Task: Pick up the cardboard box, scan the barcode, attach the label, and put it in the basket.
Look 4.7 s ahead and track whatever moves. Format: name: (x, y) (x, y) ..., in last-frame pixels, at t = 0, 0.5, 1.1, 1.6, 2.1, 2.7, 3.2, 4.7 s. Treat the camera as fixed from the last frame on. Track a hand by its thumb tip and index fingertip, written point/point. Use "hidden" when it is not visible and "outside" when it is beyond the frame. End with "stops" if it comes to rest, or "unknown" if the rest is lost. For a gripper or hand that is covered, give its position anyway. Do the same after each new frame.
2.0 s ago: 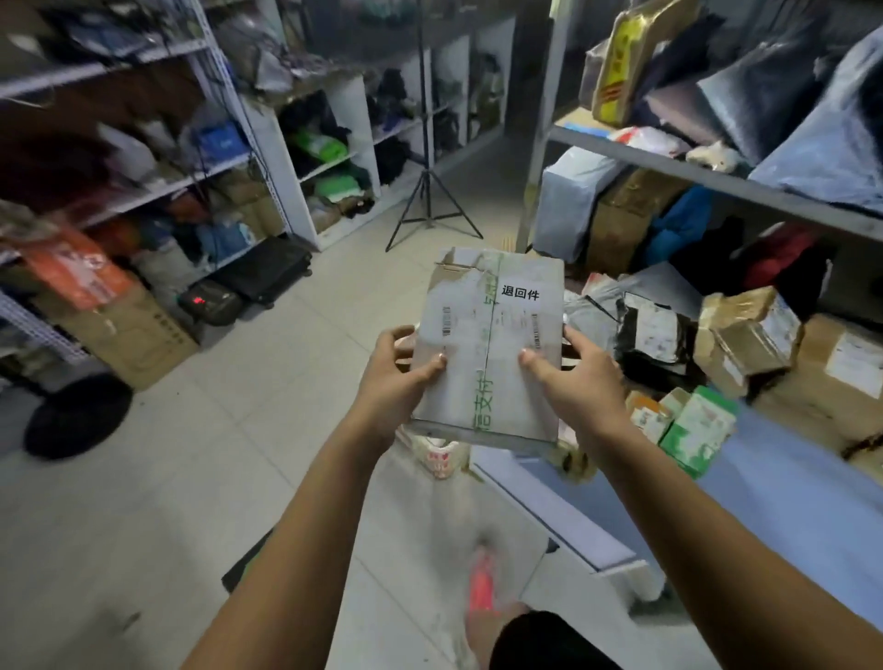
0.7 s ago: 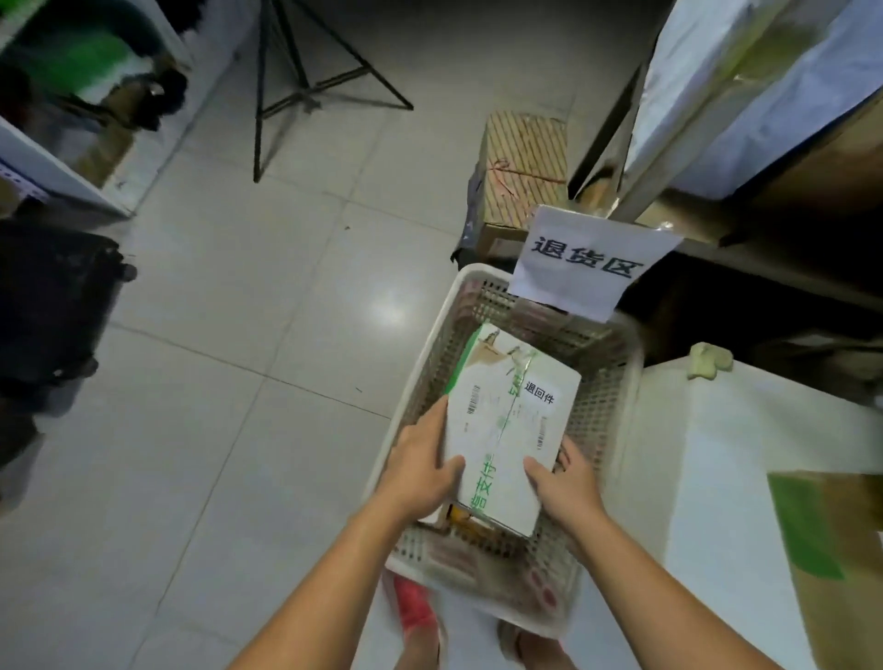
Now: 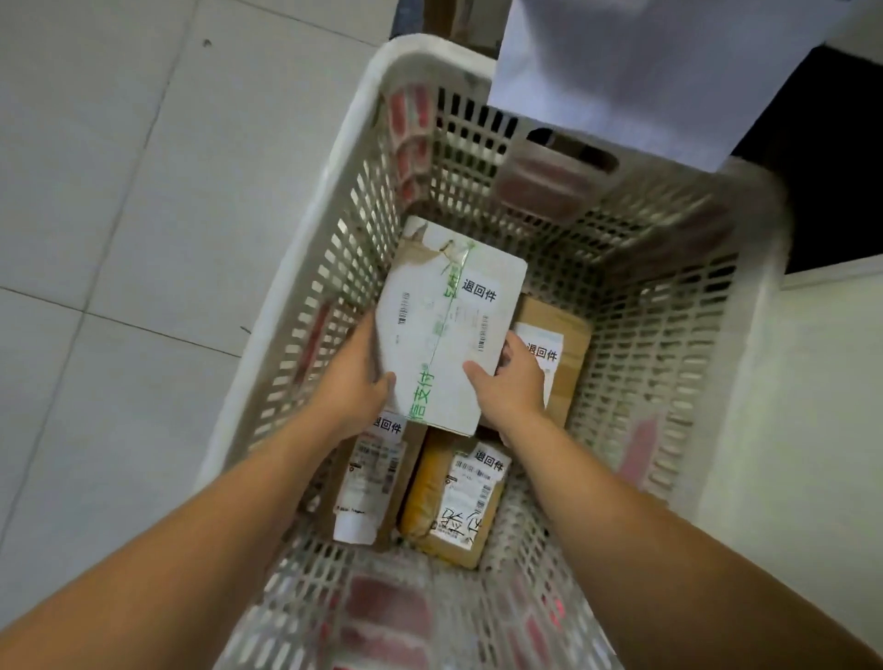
white cardboard box with green-lettered tape: (447, 326) (456, 327) (461, 340) (461, 340) hidden hidden hidden hidden
left hand: (397, 371)/(376, 300) (412, 363)/(403, 313) (359, 405)/(426, 265) unknown
right hand: (468, 364)/(483, 336) (477, 360)/(508, 320) (615, 510)/(645, 388) unknown

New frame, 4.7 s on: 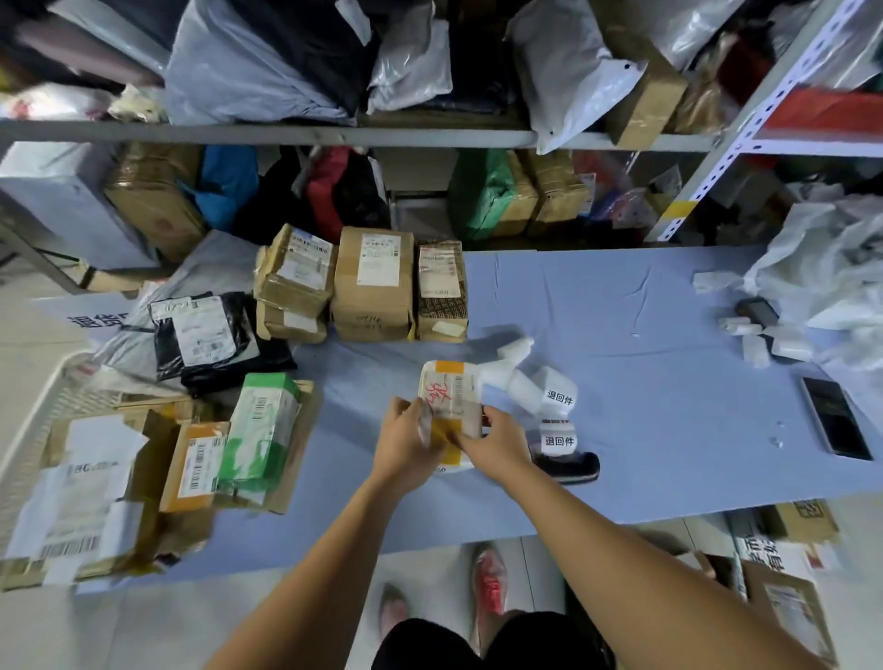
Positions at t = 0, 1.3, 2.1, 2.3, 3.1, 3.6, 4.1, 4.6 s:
small white parcel with orange tape: (450, 409) (456, 403) (472, 402) (473, 400) (472, 394) (463, 394) stops
black handheld barcode scanner: (563, 468) (563, 468) (542, 439) (554, 394) (567, 386) (591, 379) (603, 408) (608, 410)
left hand: (443, 440)/(434, 420) (511, 399)/(498, 384) (497, 433)/(447, 400) (498, 431)/(449, 399) (492, 425)/(446, 385) (487, 414)/(440, 397) (473, 403)/(428, 381) (494, 406)/(472, 374)
right hand: (447, 428)/(462, 413) (565, 430)/(583, 416) (565, 459)/(566, 440) (562, 424)/(558, 408) (582, 412)/(582, 401) (593, 403)/(595, 390) (600, 430)/(617, 424) (567, 439)/(573, 430)

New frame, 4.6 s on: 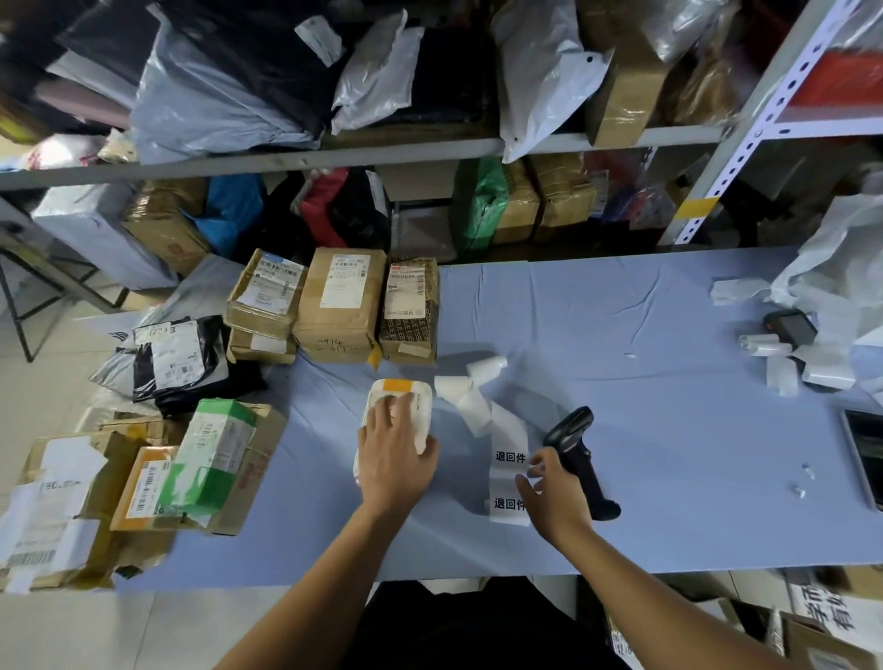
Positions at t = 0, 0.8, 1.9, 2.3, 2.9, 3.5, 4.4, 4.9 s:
small white parcel with orange tape: (396, 421) (396, 421) (396, 421) (396, 421) (396, 421) (396, 421) (382, 428) (380, 432)
white strip of label backing paper: (502, 430) (492, 430) (493, 422) (491, 419) (487, 412) (497, 413) stops
white sticker with black Chinese characters: (509, 456) (496, 426) (497, 410) (453, 400) (368, 369) (388, 424) (390, 453) (394, 450)
left hand: (430, 441)/(409, 405) (497, 435)/(499, 439) (492, 413)/(493, 415) (470, 382)/(471, 389) (355, 367)/(355, 371) (375, 419)/(351, 400) (368, 443)/(363, 444) (367, 448)/(366, 420)
right hand: (520, 476)/(528, 467) (500, 433)/(510, 430) (497, 421)/(510, 423) (505, 406)/(521, 413) (497, 379)/(500, 379) (393, 412)/(401, 392) (400, 447)/(396, 441) (393, 448)/(405, 428)

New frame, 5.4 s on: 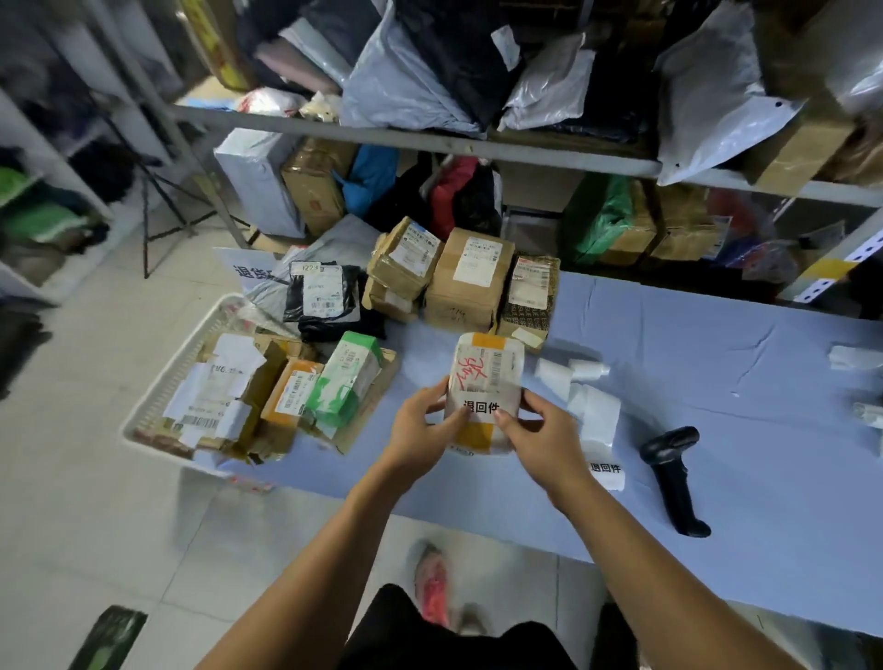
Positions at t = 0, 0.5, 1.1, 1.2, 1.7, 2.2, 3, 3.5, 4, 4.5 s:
small white parcel with orange tape: (484, 391) (279, 427) outside outside (82, 399) (182, 360) (252, 379) (256, 388) (256, 388) hidden
white sticker with black Chinese characters: (481, 407) (265, 454) outside outside (43, 400) (152, 354) (236, 377) hidden hidden hidden
left hand: (468, 404)/(472, 382) (245, 460)/(232, 420) outside outside (26, 405)/(30, 377) (138, 360)/(143, 339) (221, 393)/(223, 377) (152, 313)/(166, 292) (89, 265)/(110, 245) (119, 364)/(149, 331)
right hand: (498, 408)/(505, 386) (286, 454)/(299, 419) outside outside (57, 401)/(69, 382) (159, 358)/(174, 351) (234, 385)/(251, 376) (176, 320)/(195, 300) (112, 286)/(144, 256) (157, 436)/(209, 384)

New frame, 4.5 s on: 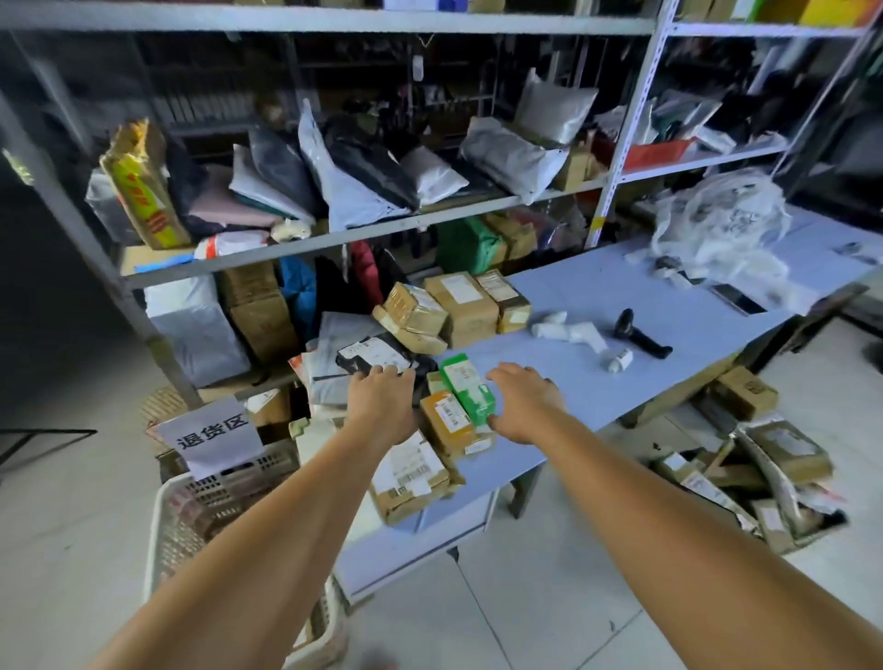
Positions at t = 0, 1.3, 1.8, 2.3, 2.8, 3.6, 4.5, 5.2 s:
narrow dark-patterned cardboard box: (502, 298) (502, 298) (500, 295) (505, 296) (540, 312) (573, 360) (579, 360) (569, 351)
black handheld barcode scanner: (639, 334) (639, 334) (639, 334) (639, 334) (639, 334) (639, 334) (628, 332) (615, 305)
left hand: (410, 405)/(406, 376) (530, 300)/(519, 305) (515, 295)/(517, 305) (526, 299)/(523, 302) (566, 318)/(549, 304) (611, 363)/(593, 360) (624, 350)/(590, 354) (612, 342)/(580, 346)
right hand: (488, 417)/(487, 370) (538, 291)/(538, 290) (531, 297)/(529, 297) (534, 298)/(532, 298) (577, 315)/(570, 314) (620, 359)/(612, 358) (650, 336)/(643, 324) (626, 297)/(630, 305)

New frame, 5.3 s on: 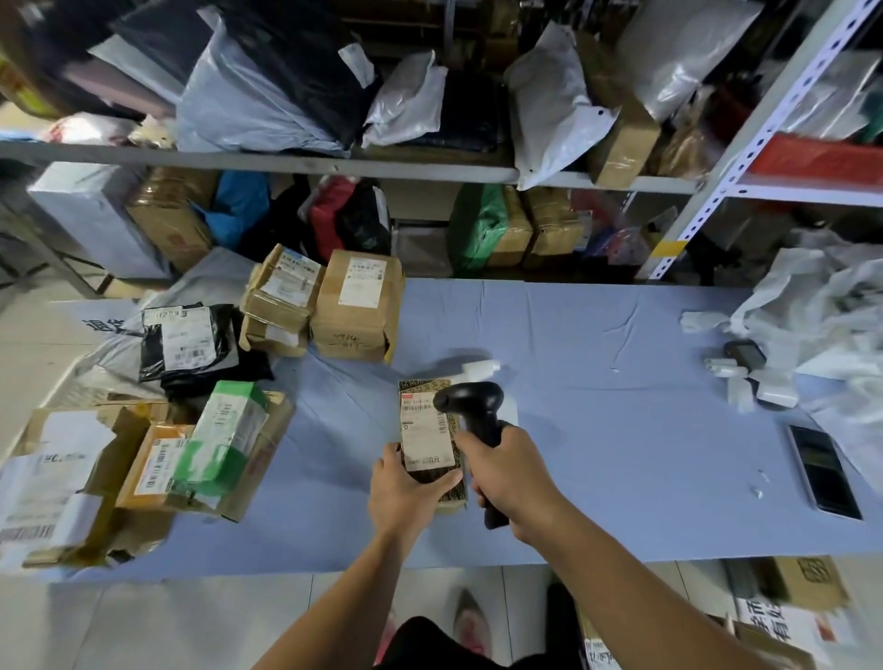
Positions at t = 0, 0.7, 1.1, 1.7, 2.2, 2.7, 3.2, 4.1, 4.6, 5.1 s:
black handheld barcode scanner: (480, 426) (499, 422) (511, 425) (519, 421) (523, 420) (521, 414) (522, 417) (582, 456) (602, 470) (602, 470)
left hand: (458, 473)/(415, 450) (458, 471)/(415, 446) (431, 469)/(400, 433) (435, 471)/(404, 431) (435, 469)/(402, 433) (453, 462)/(406, 440) (454, 463)/(407, 440) (450, 475)/(441, 452) (487, 475)/(483, 456) (529, 460)/(523, 460)
right hand: (461, 435)/(466, 449) (484, 441)/(486, 446) (527, 462)/(523, 454) (546, 453)/(540, 443) (552, 454)/(546, 443) (514, 437)/(527, 448) (513, 437)/(519, 447) (576, 475)/(593, 463) (534, 497)/(541, 478) (531, 455)/(537, 437)

